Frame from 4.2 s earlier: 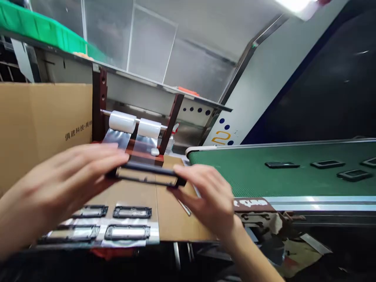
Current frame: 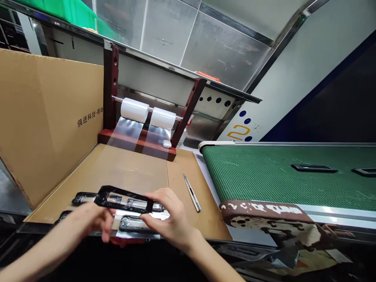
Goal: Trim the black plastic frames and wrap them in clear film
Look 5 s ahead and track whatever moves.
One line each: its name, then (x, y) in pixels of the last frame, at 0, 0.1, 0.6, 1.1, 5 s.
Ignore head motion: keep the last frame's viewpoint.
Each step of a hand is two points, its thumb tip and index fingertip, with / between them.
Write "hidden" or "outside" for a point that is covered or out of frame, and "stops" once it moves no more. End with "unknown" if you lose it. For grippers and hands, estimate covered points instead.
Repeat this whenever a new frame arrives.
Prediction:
black plastic frame: (123, 201) (117, 199) (118, 192) (123, 184) (107, 187)
black plastic frame: (314, 168) (314, 168) (314, 168) (314, 168) (141, 210)
left hand: (116, 198)/(117, 221) (130, 215)/(128, 231) (122, 257)/(111, 274) (88, 166)/(95, 164) (108, 216)/(115, 186)
right hand: (142, 214)/(143, 196) (135, 211)/(136, 194) (129, 206)/(131, 193) (134, 195)/(134, 183) (174, 222)/(171, 207)

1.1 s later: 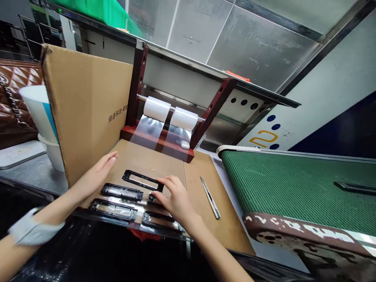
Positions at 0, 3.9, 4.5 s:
black plastic frame: (358, 189) (168, 209) (160, 238)
left hand: (116, 160)/(120, 159) (136, 211)/(144, 184) (134, 243)/(143, 215)
right hand: (155, 193)/(155, 181) (205, 229)/(206, 213) (200, 271)/(203, 238)

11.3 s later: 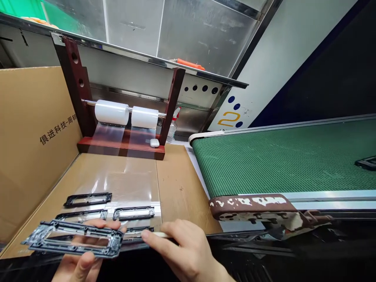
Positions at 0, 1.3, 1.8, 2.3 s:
black plastic frame: hidden (85, 242) (132, 258) (99, 185)
silver utility knife: (157, 234) (183, 234) (184, 193) (184, 193)
right hand: (161, 239)/(145, 233) (167, 220)/(157, 215) (143, 246)/(137, 225) (110, 190)/(112, 180)

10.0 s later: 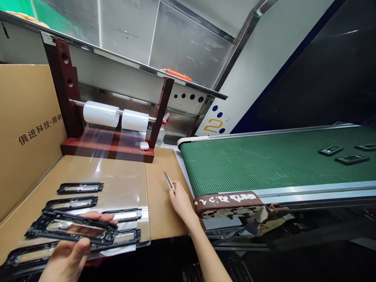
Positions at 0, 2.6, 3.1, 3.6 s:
black plastic frame: (72, 229) (60, 253) (87, 239) (108, 229)
silver utility knife: (172, 187) (149, 241) (174, 202) (178, 195)
left hand: (88, 228)/(96, 213) (83, 257)/(89, 229) unknown
right hand: (168, 185)/(167, 182) (145, 257)/(133, 241) (165, 198)/(157, 193) (138, 239)/(131, 235)

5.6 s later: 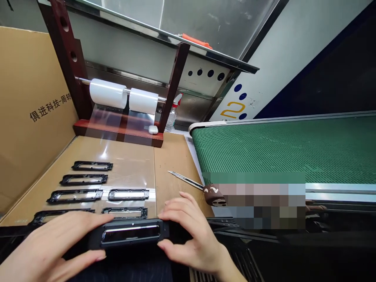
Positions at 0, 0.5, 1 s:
black plastic frame: (130, 233) (124, 247) (123, 229)
right hand: (159, 237)/(160, 219) (153, 252)/(156, 230) (154, 234)/(154, 217)

